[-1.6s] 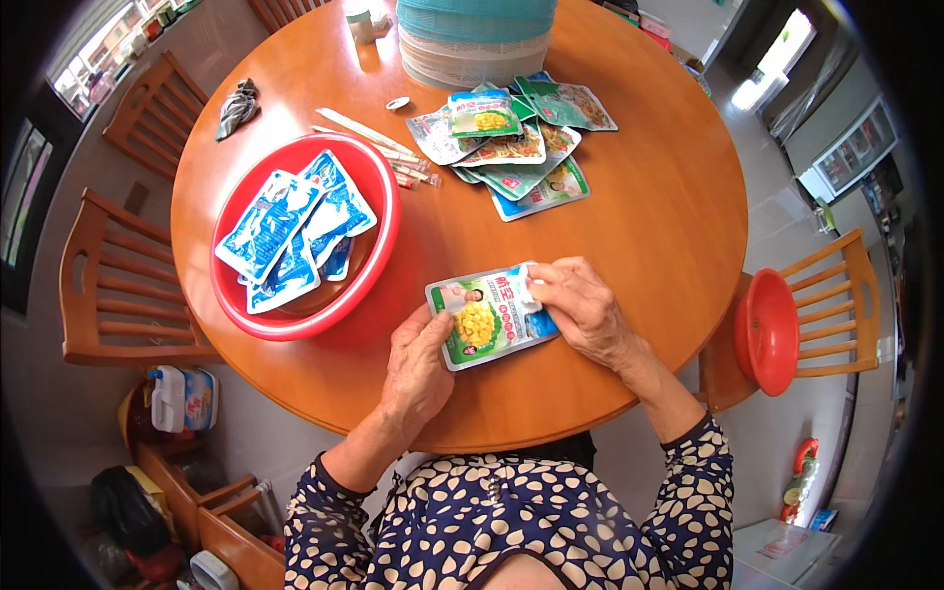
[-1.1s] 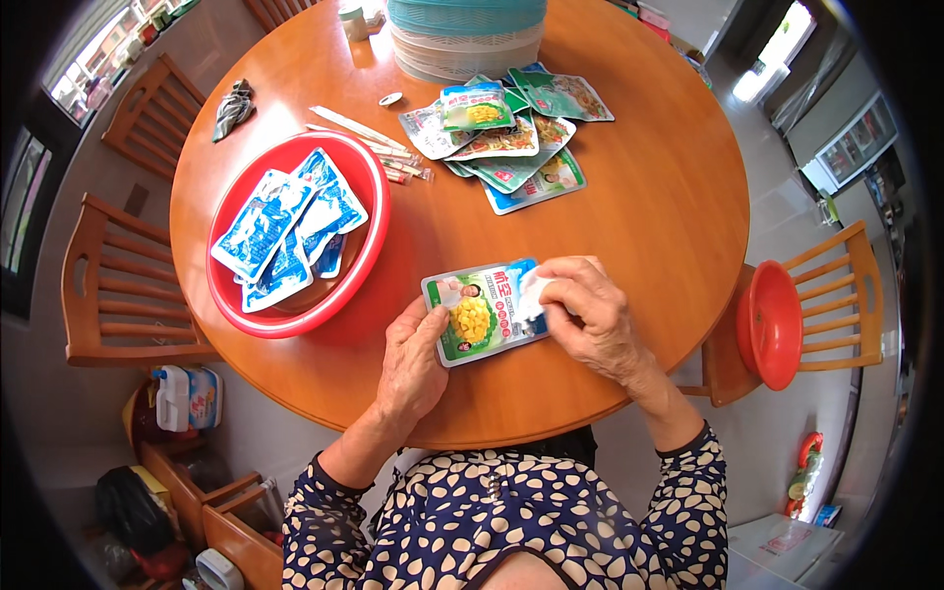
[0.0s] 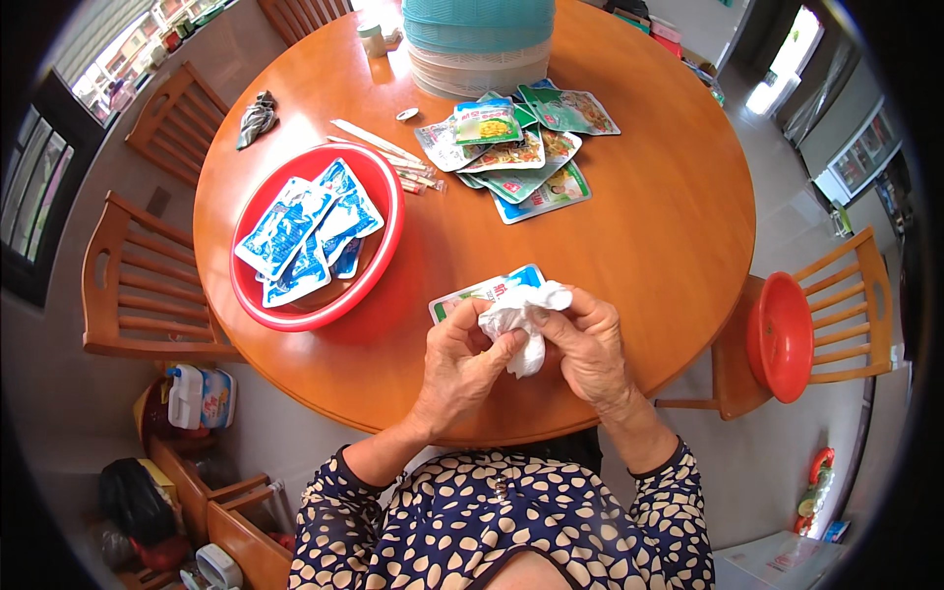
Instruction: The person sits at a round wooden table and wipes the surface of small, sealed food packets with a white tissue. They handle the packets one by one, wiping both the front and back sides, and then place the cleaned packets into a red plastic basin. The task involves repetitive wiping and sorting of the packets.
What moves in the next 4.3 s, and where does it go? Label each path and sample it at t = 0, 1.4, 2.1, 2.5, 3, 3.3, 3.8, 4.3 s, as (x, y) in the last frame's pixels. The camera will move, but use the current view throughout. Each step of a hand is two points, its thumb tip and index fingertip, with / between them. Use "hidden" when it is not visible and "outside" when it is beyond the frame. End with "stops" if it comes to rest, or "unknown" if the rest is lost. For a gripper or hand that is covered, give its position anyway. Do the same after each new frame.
crumpled white tissue: (521, 319) (521, 274) (554, 338) (527, 337) (486, 328) (460, 305) (476, 276) (520, 263)
green and blue food packet: (487, 302) (495, 318) (496, 318) (498, 315) (502, 315) (492, 305) (501, 311) (496, 316)
left hand: (521, 328)/(515, 311) (489, 381)/(506, 351) (488, 377)/(504, 356) (489, 379)/(505, 354) (495, 407)/(496, 369) (496, 411)/(499, 374) (498, 408)/(499, 372) (511, 404)/(509, 345)
right hand: (540, 308)/(528, 298) (539, 291)/(524, 274) (567, 361)/(547, 338) (539, 367)/(517, 352) (507, 358)/(484, 343) (473, 340)/(456, 323) (494, 307)/(478, 289) (533, 289)/(514, 270)

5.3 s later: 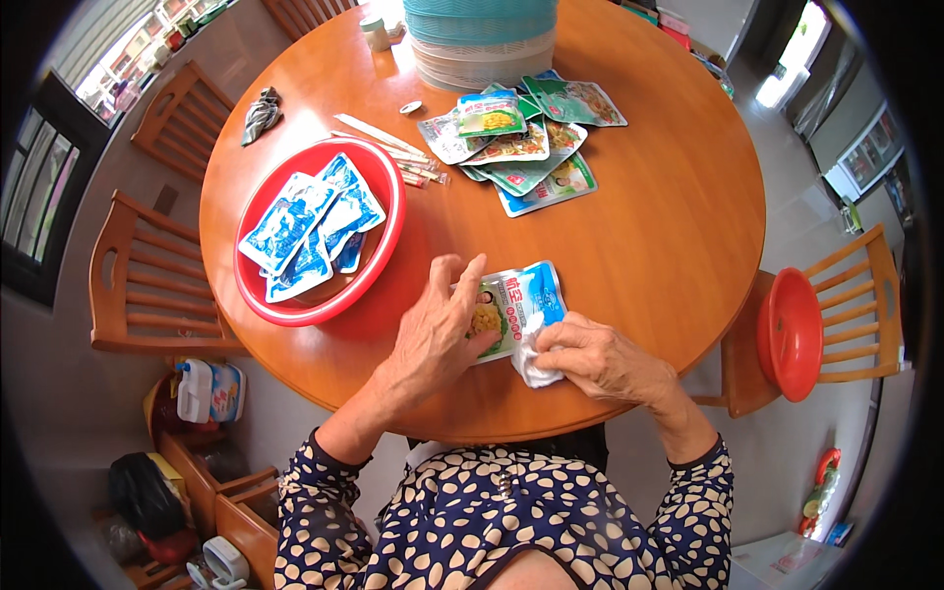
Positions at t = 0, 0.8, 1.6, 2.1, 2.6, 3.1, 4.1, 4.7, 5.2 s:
crumpled white tissue: (535, 355) (542, 284) (543, 312) (532, 323) (519, 323) (511, 324) (597, 266) (527, 264) (545, 323)
green and blue food packet: (507, 311) (521, 310) (389, 264) (275, 229) (276, 214) stops
green and blue food packet: (490, 114) (490, 114) (490, 114) (490, 114) (490, 114) (489, 113) (501, 323) (492, 316) (505, 324)
left hand: (488, 333)/(482, 264) (485, 288)/(483, 293) (360, 262)/(372, 260) (253, 219)/(248, 224) (278, 191)/(271, 178) (491, 147)/(486, 140) (471, 310)/(476, 299) (481, 321)/(475, 301) (486, 324)/(480, 309)
right hand: (553, 367)/(539, 365) (546, 319)/(533, 291) (557, 323)/(539, 315) (549, 329)/(528, 324) (539, 334)/(518, 325) (529, 336)/(512, 325) (609, 282)/(600, 261) (539, 289)/(526, 262) (554, 351)/(539, 328)

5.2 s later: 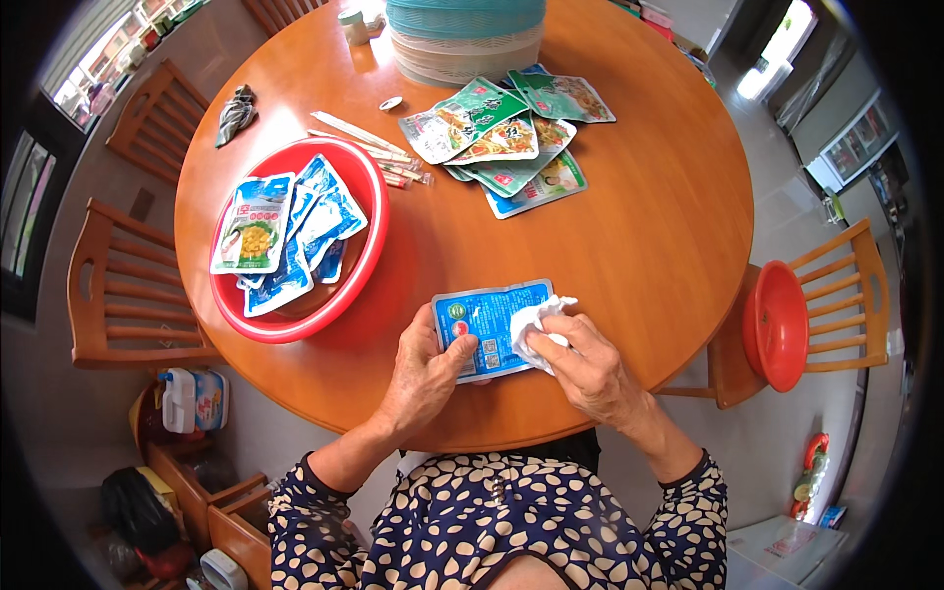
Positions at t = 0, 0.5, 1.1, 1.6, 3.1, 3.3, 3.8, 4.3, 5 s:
crumpled white tissue: (537, 327) (464, 302) (517, 304) (473, 314) (530, 275) (515, 303) (524, 285) (562, 343) (463, 363)
left hand: (476, 331)/(469, 315) (475, 328)/(476, 310) (478, 332)/(479, 312) (473, 338)/(475, 307) (465, 355)/(478, 309) (462, 357)/(475, 311) (463, 356)/(478, 312) (459, 361)/(475, 316) (444, 328)/(464, 323)
right hand: (546, 355)/(531, 334) (477, 342)/(459, 313) (527, 335)/(518, 313) (485, 325)/(474, 311) (540, 290)/(528, 272) (524, 324)/(514, 300) (534, 305)/(525, 283) (570, 360)/(556, 348) (475, 393)/(461, 371)

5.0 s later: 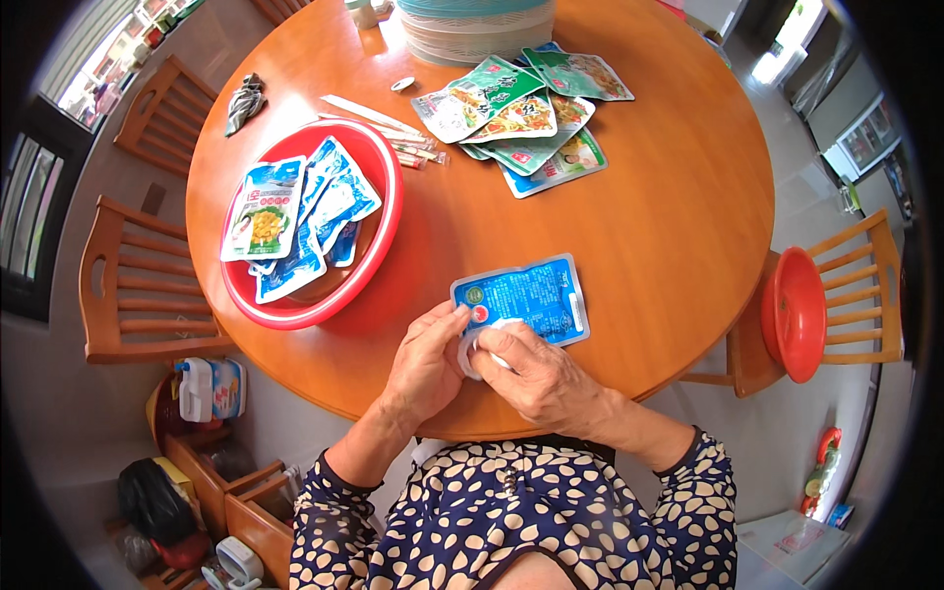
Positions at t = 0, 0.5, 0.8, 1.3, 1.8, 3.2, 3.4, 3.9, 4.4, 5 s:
crumpled white tissue: (481, 348) (471, 293) (477, 350) (546, 264) (554, 292) (495, 272) (544, 258) (486, 268) (498, 340) (633, 256)
green and blue food packet: (519, 308) (523, 308) (519, 306) (513, 310) (512, 310) (516, 309) (513, 312) (520, 307) (521, 301) (548, 300)
left hand: (461, 312)/(482, 307) (442, 286)/(487, 283) (449, 298)/(486, 299) (468, 301)/(489, 292) (465, 301)/(487, 288) (461, 301)/(489, 292) (467, 300)/(493, 289) (456, 295)/(486, 288) (470, 303)/(493, 299) (506, 335)/(548, 304)
right hand: (493, 379)/(479, 356) (484, 329)/(467, 299) (501, 373)/(482, 349) (555, 293)/(546, 263) (563, 320)/(554, 293) (517, 300)/(500, 268) (559, 287)/(548, 253) (497, 302)/(490, 268) (520, 366)/(501, 340) (639, 285)/(635, 257)

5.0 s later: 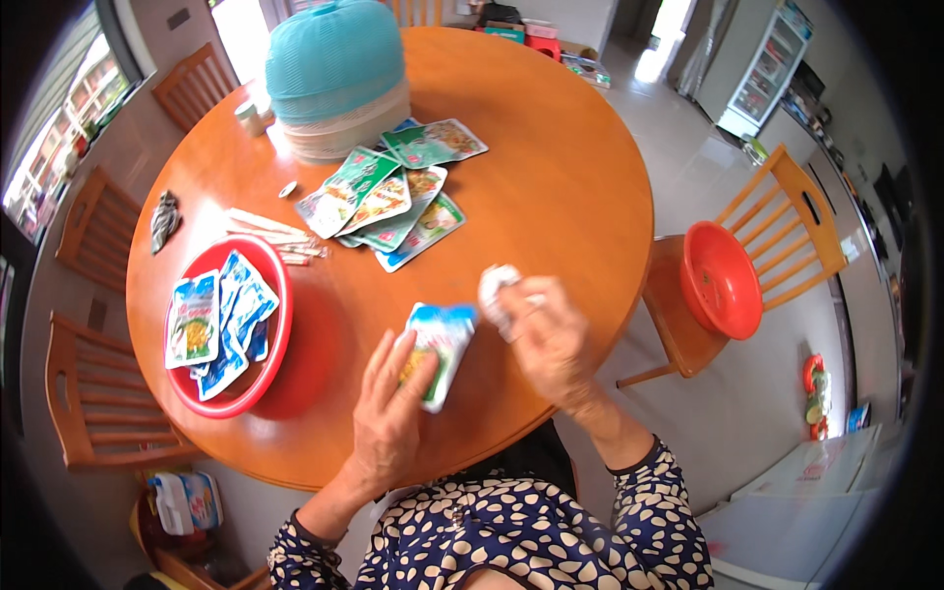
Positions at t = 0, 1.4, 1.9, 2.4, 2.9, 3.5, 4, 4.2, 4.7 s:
crumpled white tissue: (497, 294) (481, 344) (484, 412) (467, 372) (443, 343) (427, 366) (423, 314) (443, 304) (432, 312)
green and blue food packet: (435, 351) (444, 373) (456, 372) (445, 366) (450, 370) (461, 371) stops
left hand: (410, 389)/(434, 354) (434, 422)/(449, 396) (381, 398)/(409, 362) (474, 437)/(463, 384) (448, 435)/(459, 395) (451, 445)/(459, 398) (447, 440)/(463, 397) (454, 436)/(461, 396) (454, 433)/(460, 397)
right hand: (513, 317)/(497, 294) (488, 364)/(469, 346) (498, 427)/(483, 417) (480, 378)/(463, 369) (458, 348)/(441, 341) (442, 365)/(434, 366) (440, 318)/(425, 315) (464, 312)/(449, 306) (453, 337)/(435, 326)

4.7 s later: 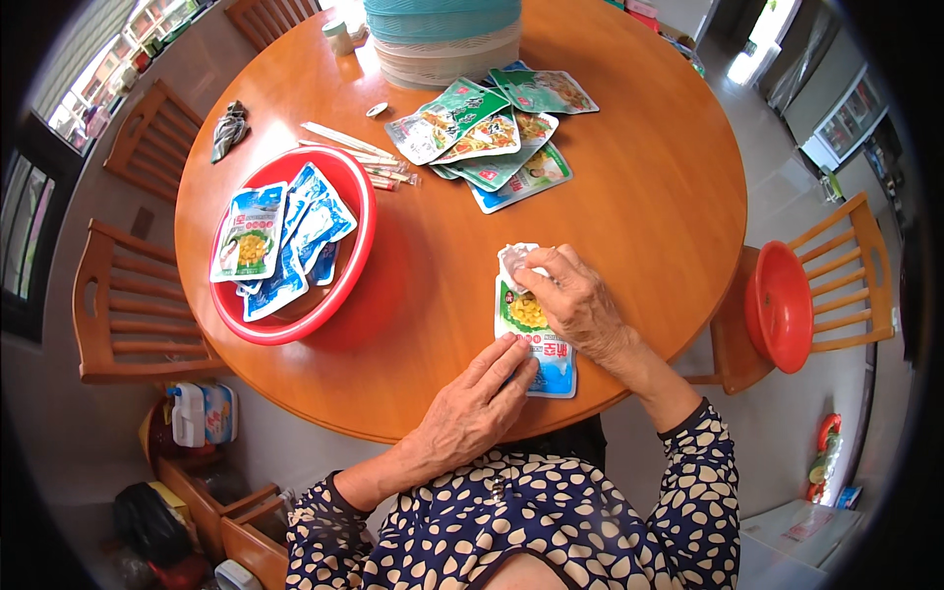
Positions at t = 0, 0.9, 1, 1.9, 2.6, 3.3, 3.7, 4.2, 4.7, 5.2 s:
crumpled white tissue: (518, 265) (555, 276) (555, 306) (515, 326) (537, 336) (583, 290) (563, 330) (597, 303) stops
green and blue food packet: (535, 335) (531, 333) (533, 333) (535, 334) (527, 345) (534, 359) (527, 359) (527, 316) (308, 198) (314, 209)
left hand: (514, 399)/(530, 361) (510, 399)/(520, 378) (514, 399)/(519, 376) (516, 400)/(516, 382) (525, 436)/(528, 389) (533, 378)/(503, 304) (517, 379)/(494, 298) (512, 341)/(477, 271) (312, 202)/(275, 188) (323, 211)/(284, 189)
right hand: (534, 296)/(519, 280) (566, 301)/(559, 289) (565, 328)/(558, 317) (530, 354)/(520, 332) (561, 350)/(549, 340) (595, 314)/(583, 302) (572, 350)/(561, 338) (605, 325)/(596, 314) stops

